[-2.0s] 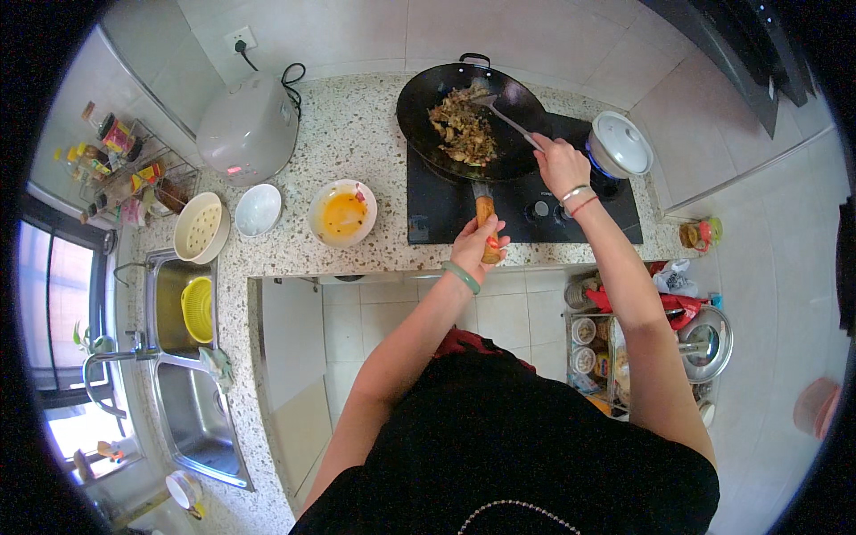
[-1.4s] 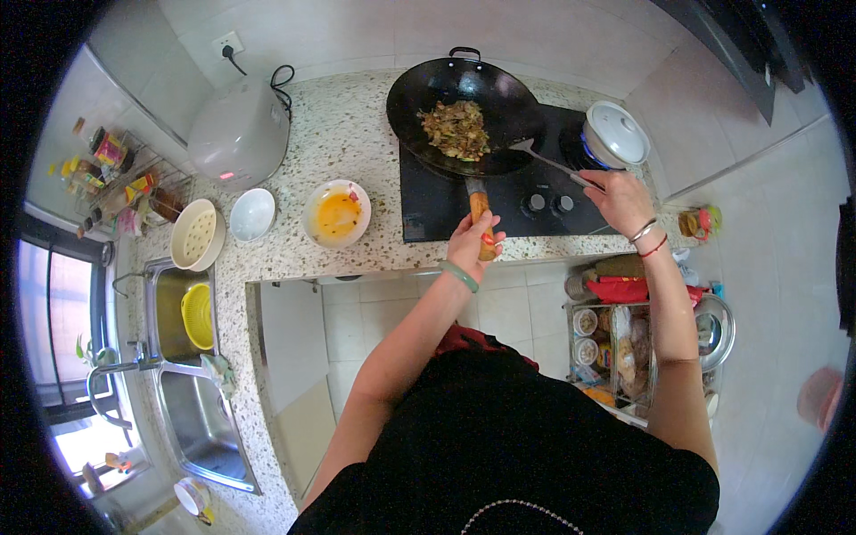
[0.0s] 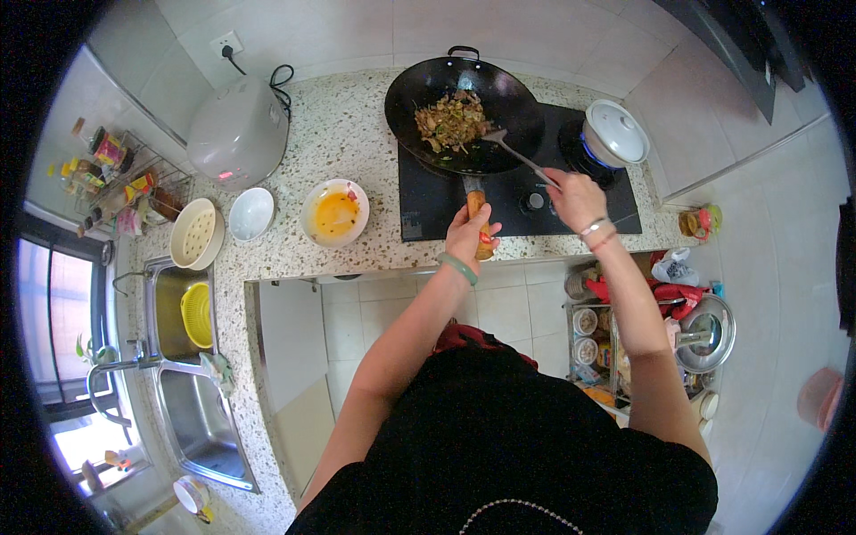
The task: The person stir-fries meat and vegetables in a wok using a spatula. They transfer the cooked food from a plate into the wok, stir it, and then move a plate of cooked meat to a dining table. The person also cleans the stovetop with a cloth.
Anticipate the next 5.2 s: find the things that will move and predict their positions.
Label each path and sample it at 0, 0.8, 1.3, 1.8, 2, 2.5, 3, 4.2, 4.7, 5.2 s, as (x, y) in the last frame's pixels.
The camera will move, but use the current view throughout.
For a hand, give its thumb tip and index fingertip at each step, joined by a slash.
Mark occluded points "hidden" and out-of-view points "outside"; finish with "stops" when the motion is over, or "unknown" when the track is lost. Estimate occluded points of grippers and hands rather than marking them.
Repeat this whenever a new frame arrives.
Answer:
metal slotted spatula: (523, 159) (533, 149) (494, 143) (516, 127) (542, 131) (491, 102) (513, 145) (499, 108) (521, 108) (499, 124)
right hand: (553, 187)/(546, 172) (581, 145)/(581, 141) (534, 140)/(536, 144) (571, 132)/(570, 127) (589, 139)/(589, 130) (546, 110)/(536, 96) (560, 150)/(558, 147) (537, 117)/(541, 132) (563, 120)/(566, 116) (569, 142)/(541, 122)

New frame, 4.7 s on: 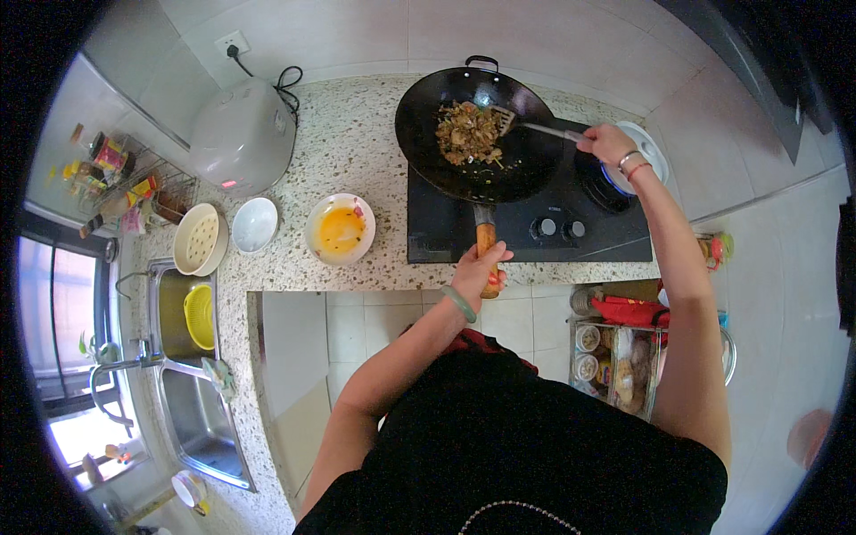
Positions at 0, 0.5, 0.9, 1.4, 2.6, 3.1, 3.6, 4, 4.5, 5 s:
metal slotted spatula: (539, 128) (516, 148) (523, 188) (512, 176) (511, 198) (528, 190) (520, 200) stops
left hand: (503, 242)/(499, 245) (502, 241)/(498, 246) (499, 242)/(496, 244) (492, 242)/(490, 240) (453, 234)/(442, 220) (451, 231)/(438, 216) (417, 236)/(441, 209) (301, 264)/(334, 218) (182, 354)/(188, 322) (190, 364)/(204, 350)
right hand: (582, 144)/(586, 139) (587, 171)/(560, 149) (580, 236)/(562, 206) (560, 222)/(544, 191) (554, 240)/(542, 209) (564, 242)/(555, 210) (562, 225)/(553, 194) (495, 212)/(435, 185) (209, 275)/(194, 287) (199, 314)/(207, 323)

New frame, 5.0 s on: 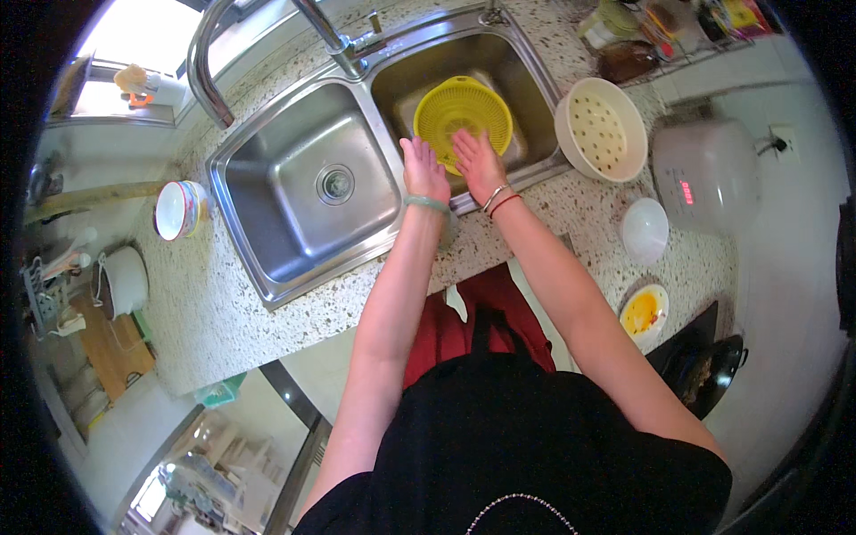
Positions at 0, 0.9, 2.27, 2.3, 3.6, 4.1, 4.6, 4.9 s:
yellow plastic colander: (461, 123) (444, 97) (314, 176) (321, 178) (391, 267) (378, 294) (310, 248) (323, 244)
left hand: (399, 139)/(417, 138) (401, 119)/(403, 113) (271, 207)/(261, 196) (270, 208)/(261, 196) (338, 279)/(342, 234) (326, 305)/(305, 256) (268, 264)/(243, 216) (279, 250)/(258, 205)
right hand: (483, 129)/(460, 131) (473, 136)/(471, 124) (376, 150)/(372, 150) (381, 151)/(378, 150) (394, 344)/(396, 330) (387, 298)/(393, 295) (337, 256)/(345, 254) (354, 244)/(362, 240)

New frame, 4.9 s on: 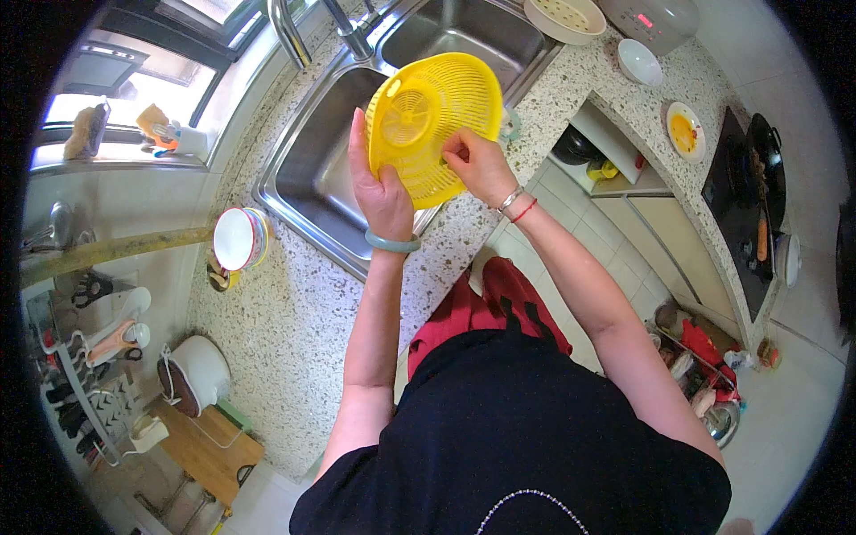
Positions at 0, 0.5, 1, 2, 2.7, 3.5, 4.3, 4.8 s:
yellow plastic colander: (433, 128) (319, 135) (436, 126) (585, 450) (571, 459) (575, 446) (584, 459) (584, 459)
left hand: (389, 161)/(361, 112) (314, 179)/(301, 141) (391, 165)/(364, 128) (580, 445)/(594, 431) (580, 452)/(585, 442) (582, 420)/(580, 415) (592, 437)/(586, 433) (648, 446)/(648, 444)
right hand: (446, 155)/(450, 149) (413, 162)/(408, 149) (508, 135)/(490, 131) (560, 467)/(563, 458) (553, 459)/(553, 453) (573, 441)/(573, 439) (573, 459)/(575, 445) (635, 471)/(640, 452)

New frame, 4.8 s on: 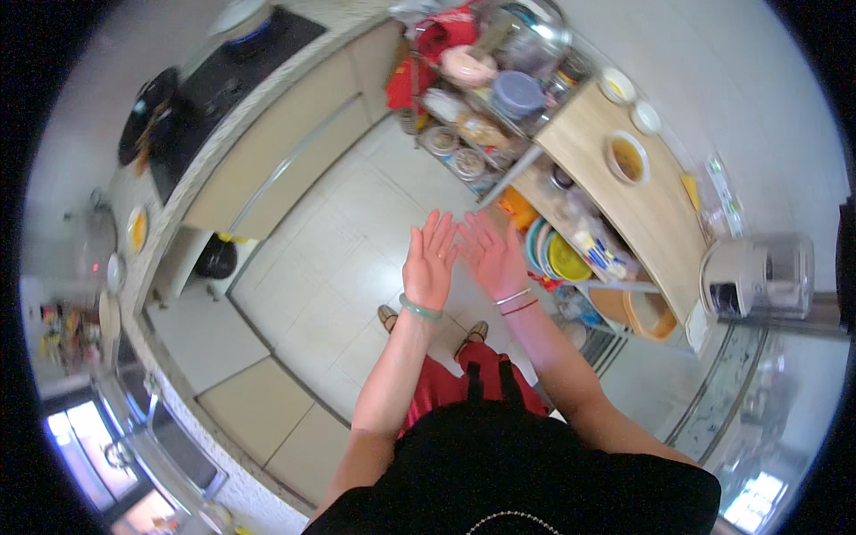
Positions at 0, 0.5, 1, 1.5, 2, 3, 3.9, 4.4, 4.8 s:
metal slotted spatula: hidden (161, 116) (161, 116) (157, 111) (151, 90) (160, 91) (157, 111) (154, 101) (141, 104)
left hand: (414, 228)/(438, 213) (170, 228)/(184, 195) (134, 205)/(146, 190) (152, 163)/(168, 156) (162, 144)/(171, 143) (171, 136)/(179, 139) stops
right hand: (516, 222)/(479, 213) (274, 128)/(245, 139) (180, 77)/(187, 82) (185, 104)/(182, 96) (170, 59)/(180, 56) (182, 73)/(184, 72) (171, 104)/(177, 100) (170, 92)/(176, 89) (165, 78)/(170, 73)

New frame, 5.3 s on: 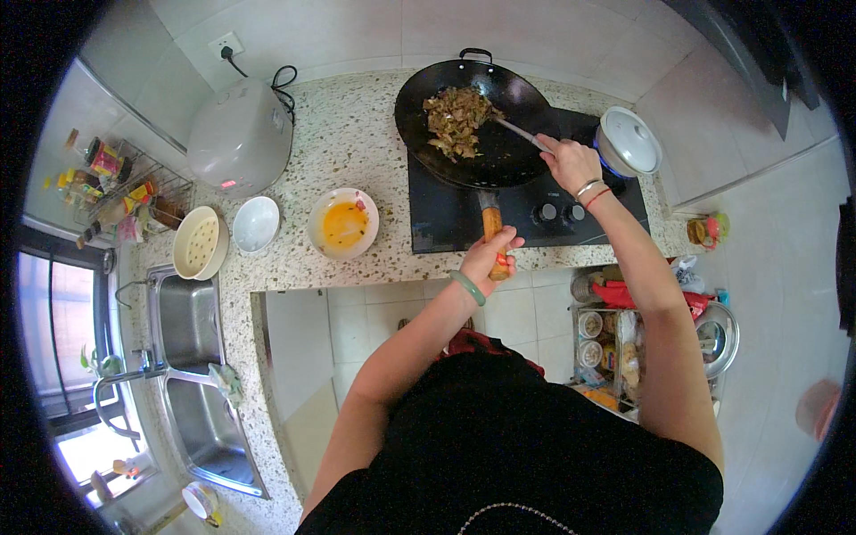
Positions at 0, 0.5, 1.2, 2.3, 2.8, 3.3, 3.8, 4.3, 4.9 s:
metal slotted spatula: (519, 131) (542, 167) (496, 110) (527, 113) (533, 103) (520, 107) (521, 156) (530, 132) (565, 145)
left hand: (511, 228)/(508, 232) (513, 229)/(509, 232) (513, 227)/(506, 229) (509, 235)/(477, 205) (506, 235)/(472, 203) (506, 236)/(472, 207) stops
right hand: (546, 156)/(542, 140) (583, 177)/(579, 168) (525, 130)/(525, 129) (560, 130)/(559, 122) (577, 113)/(574, 102) (574, 118)/(569, 106) (546, 169)/(548, 167) (562, 146)/(557, 163) (609, 148)/(610, 144)

